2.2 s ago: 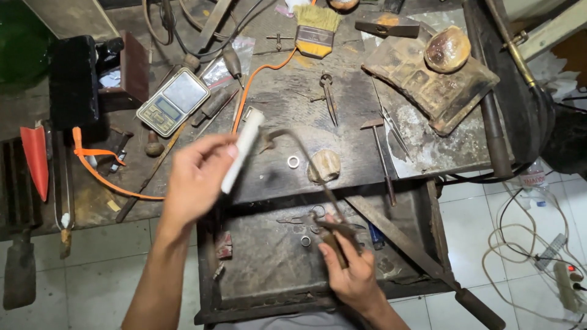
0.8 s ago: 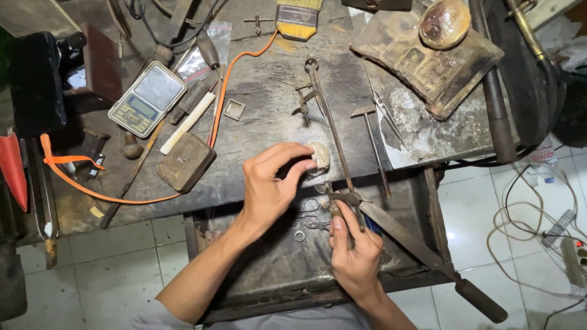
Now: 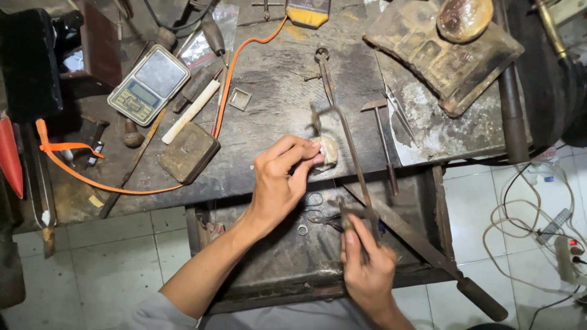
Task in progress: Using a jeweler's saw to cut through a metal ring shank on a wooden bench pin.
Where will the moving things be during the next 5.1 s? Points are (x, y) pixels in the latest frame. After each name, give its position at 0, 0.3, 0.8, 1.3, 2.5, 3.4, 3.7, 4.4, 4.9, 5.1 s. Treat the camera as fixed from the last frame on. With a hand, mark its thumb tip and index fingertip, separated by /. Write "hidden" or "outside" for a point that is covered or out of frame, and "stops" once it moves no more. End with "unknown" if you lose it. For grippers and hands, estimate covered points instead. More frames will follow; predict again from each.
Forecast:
jeweler's saw: (358, 174) (360, 176) (352, 145) (358, 170) (353, 145) (355, 173) (351, 149) (351, 153) (360, 172) (369, 158)
left hand: (320, 155)/(319, 152) (316, 155)/(320, 154) (317, 154)/(320, 154) (318, 155)/(320, 152) (321, 157)/(323, 149) (320, 153)/(322, 150) (320, 155)/(322, 150) (323, 152)/(324, 152) (322, 153)/(322, 151) (325, 154)/(327, 143)
right hand: (348, 236)/(350, 216) (354, 242)/(355, 221) (343, 209)/(342, 187) (355, 238)/(353, 214) (347, 212)/(348, 189) (350, 242)/(349, 218) (340, 218)/(339, 193) (339, 226)/(341, 202) (347, 239)/(350, 215) (352, 225)/(355, 201)

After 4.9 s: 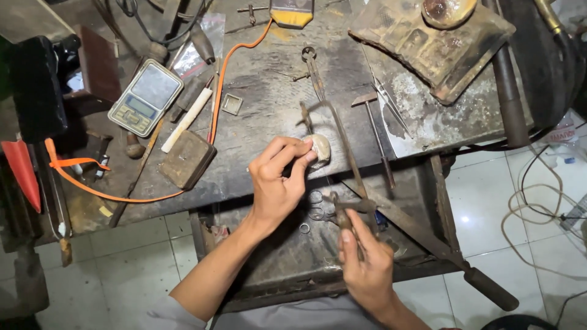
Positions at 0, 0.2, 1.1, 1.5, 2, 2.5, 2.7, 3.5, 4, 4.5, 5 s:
jeweler's saw: (353, 167) (361, 152) (350, 166) (349, 163) (341, 143) (348, 170) (341, 163) (353, 149) (340, 142) (340, 146) (349, 171)
right hand: (344, 234)/(346, 209) (347, 220)/(349, 196) (348, 231)/(347, 208) (345, 229)/(344, 206) (336, 211)/(333, 186) (346, 237)/(345, 213) (339, 228)/(339, 205) (345, 216)/(346, 193) (336, 208)/(336, 185) (334, 214)/(332, 190) (344, 238)/(344, 214)

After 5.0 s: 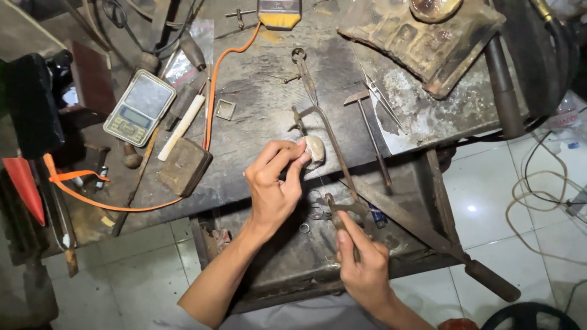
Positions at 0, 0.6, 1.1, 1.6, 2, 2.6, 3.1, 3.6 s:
jeweler's saw: (343, 169) (336, 154) (343, 149) (335, 148) (332, 140) (334, 149) (334, 161) (378, 159)
right hand: (341, 236)/(340, 212) (329, 223)/(330, 201) (337, 215)/(336, 191) (333, 216)/(333, 191) (332, 214)/(331, 190) (333, 213)/(330, 191) (333, 228)/(333, 205) (369, 213)/(374, 195)

